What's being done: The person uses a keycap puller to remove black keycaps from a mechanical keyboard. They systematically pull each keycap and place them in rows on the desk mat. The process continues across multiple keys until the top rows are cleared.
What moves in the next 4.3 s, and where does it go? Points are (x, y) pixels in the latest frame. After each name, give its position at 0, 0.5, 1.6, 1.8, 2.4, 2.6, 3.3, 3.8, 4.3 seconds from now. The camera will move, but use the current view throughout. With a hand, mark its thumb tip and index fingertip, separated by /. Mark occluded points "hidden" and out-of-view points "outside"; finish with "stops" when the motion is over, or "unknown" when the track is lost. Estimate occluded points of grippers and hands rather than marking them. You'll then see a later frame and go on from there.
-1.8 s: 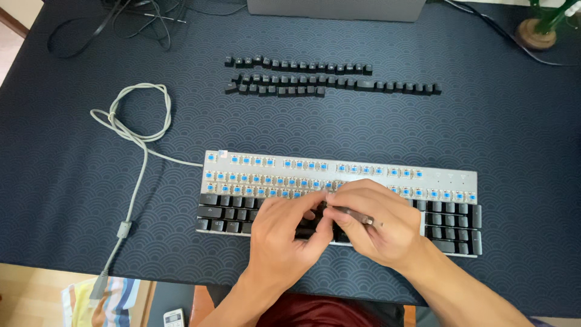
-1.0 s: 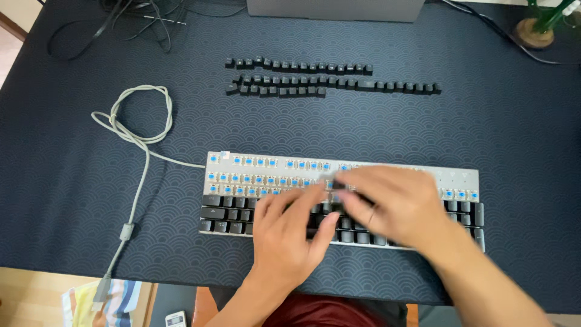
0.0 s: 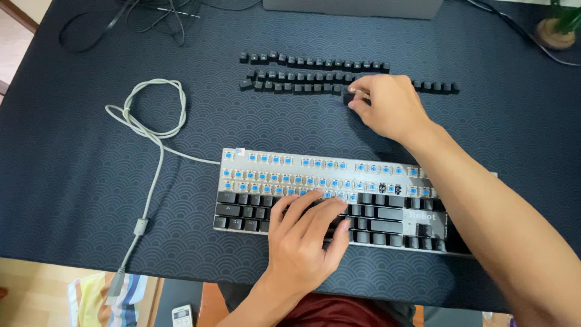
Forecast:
metal keycap puller: (360, 94) (357, 85) (394, 186) (378, 201) (380, 201) (402, 194) (405, 182) (410, 206) (391, 135)
small black keycap: (366, 198) (366, 198) (366, 198) (366, 198) (366, 198) (368, 196) (370, 180) (368, 180) (386, 134)
left hand: (344, 218)/(343, 209) (343, 218)/(342, 209) (365, 225)/(366, 208) (364, 223)/(361, 215) (367, 206)/(358, 190) (371, 203)/(372, 187) (372, 192)/(377, 169) (364, 186)/(367, 169) (361, 191)/(371, 172)
right hand: (355, 102)/(352, 91) (350, 96)/(353, 85) (380, 196)/(377, 180) (376, 208)/(366, 196) (380, 199)/(367, 194) (389, 189)/(381, 196) (382, 178)/(386, 174) (377, 188)/(377, 183) (394, 140)/(393, 130)

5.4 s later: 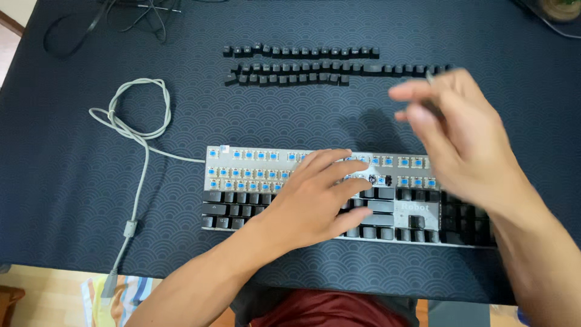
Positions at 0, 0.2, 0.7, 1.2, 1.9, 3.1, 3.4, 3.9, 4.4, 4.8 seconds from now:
metal keycap puller: (429, 98) (409, 163) (396, 186) (374, 199) (397, 181) (397, 212) (408, 157) (362, 73) (393, 84) (417, 199)
small black keycap: (368, 193) (368, 193) hidden hidden (362, 184) (359, 165) (373, 140) (354, 79) stops
left hand: (368, 210)/(365, 188) (363, 223)/(366, 176) (364, 223)/(366, 174) (367, 208)/(362, 175) (365, 186)/(362, 181) (361, 174)/(361, 149) (356, 180)/(356, 140) (356, 184)/(350, 130) (363, 191)/(370, 174) (377, 196)/(369, 193)
right hand: (416, 109)/(395, 92) (395, 174)/(406, 160) (374, 204)/(377, 197) (370, 199)/(365, 195) (372, 181)/(369, 182) (372, 169)/(361, 165) (377, 140)/(375, 132) (359, 87)/(357, 72) (372, 100)/(374, 86) (392, 208)/(394, 185)

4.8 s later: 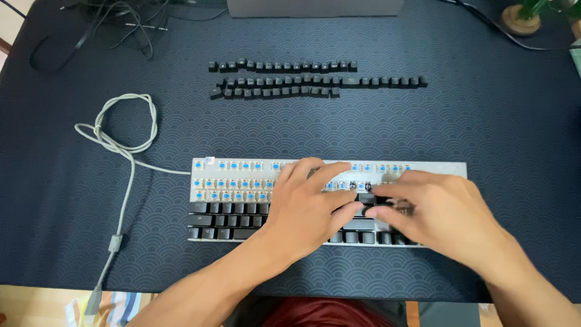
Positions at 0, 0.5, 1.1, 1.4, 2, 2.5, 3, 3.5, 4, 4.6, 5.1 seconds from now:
metal keycap puller: (398, 204) (382, 190) (392, 186) (386, 195) (375, 196) (360, 97) (390, 71) (450, 172) (415, 196) (406, 210) (418, 210)
wide black keycap: (366, 198) (366, 198) (367, 198) (360, 196) (340, 160) (348, 95) (352, 91) stops
left hand: (359, 202)/(351, 200) (359, 207)/(353, 194) (358, 205)/(350, 193) (358, 202)/(347, 190) (338, 165)/(333, 159) (334, 172)/(323, 139) (339, 182)/(337, 158) (375, 227)/(375, 205) (372, 222)/(372, 201) (383, 201)/(383, 186) (383, 201)/(386, 188)
right hand: (374, 213)/(376, 191) (366, 212)/(382, 197) (370, 209)/(380, 198) (366, 202)/(366, 194) (349, 166)/(351, 160) (358, 102)/(362, 92) (375, 97)/(386, 60) (425, 181)/(438, 164) (389, 207)/(394, 178) (385, 197)/(388, 193) (394, 193)/(393, 194)

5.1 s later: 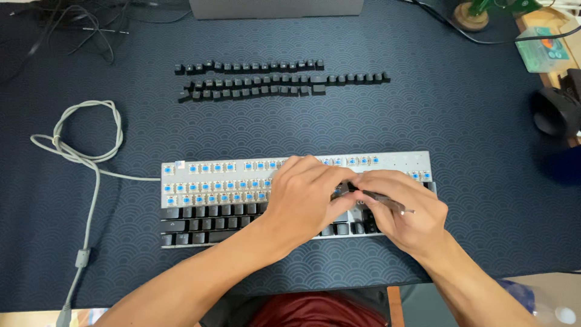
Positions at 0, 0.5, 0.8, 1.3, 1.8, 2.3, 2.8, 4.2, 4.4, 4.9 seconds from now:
metal keycap puller: (381, 199) (382, 196) (382, 200) (373, 177) (331, 83) (331, 74) (409, 165) (383, 197) (396, 193) (387, 208)
small black keycap: (347, 187) (345, 183) (344, 179) (343, 165) (333, 90) stops
small black keycap: (365, 190) (365, 190) (365, 190) (365, 190) (365, 190) (365, 190) (365, 190) (349, 190) (351, 190) (340, 183)
left hand: (351, 193)/(353, 180) (351, 189)/(355, 177) (342, 184)/(353, 168) (327, 175)/(336, 142) (325, 179)/(341, 146) (330, 183)/(344, 148) (351, 206)/(354, 193) (354, 193)/(348, 182) (353, 195)/(355, 181) (341, 186)/(350, 170)
right hand: (359, 184)/(358, 186) (356, 182)/(357, 184) (384, 186)/(370, 196) (349, 169)/(346, 163) (332, 95)/(336, 89) (332, 98)/(336, 79) (390, 179)/(392, 170) (358, 189)/(356, 187) (362, 185)/(364, 186) (370, 185)/(357, 184)

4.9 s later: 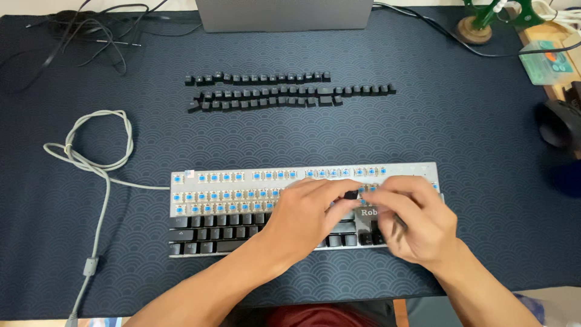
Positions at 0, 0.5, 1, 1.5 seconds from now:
metal keycap puller: (399, 221) (386, 182) (357, 97) (365, 81)
small black keycap: (350, 194) (359, 168) (350, 104) (349, 100)
left hand: (352, 197)/(361, 182) (338, 195)/(350, 162) (345, 200)/(352, 177) (348, 206)/(351, 184)
right hand: (381, 197)/(368, 196) (364, 171)/(361, 166) (354, 106)/(354, 95) (353, 105)/(365, 78)

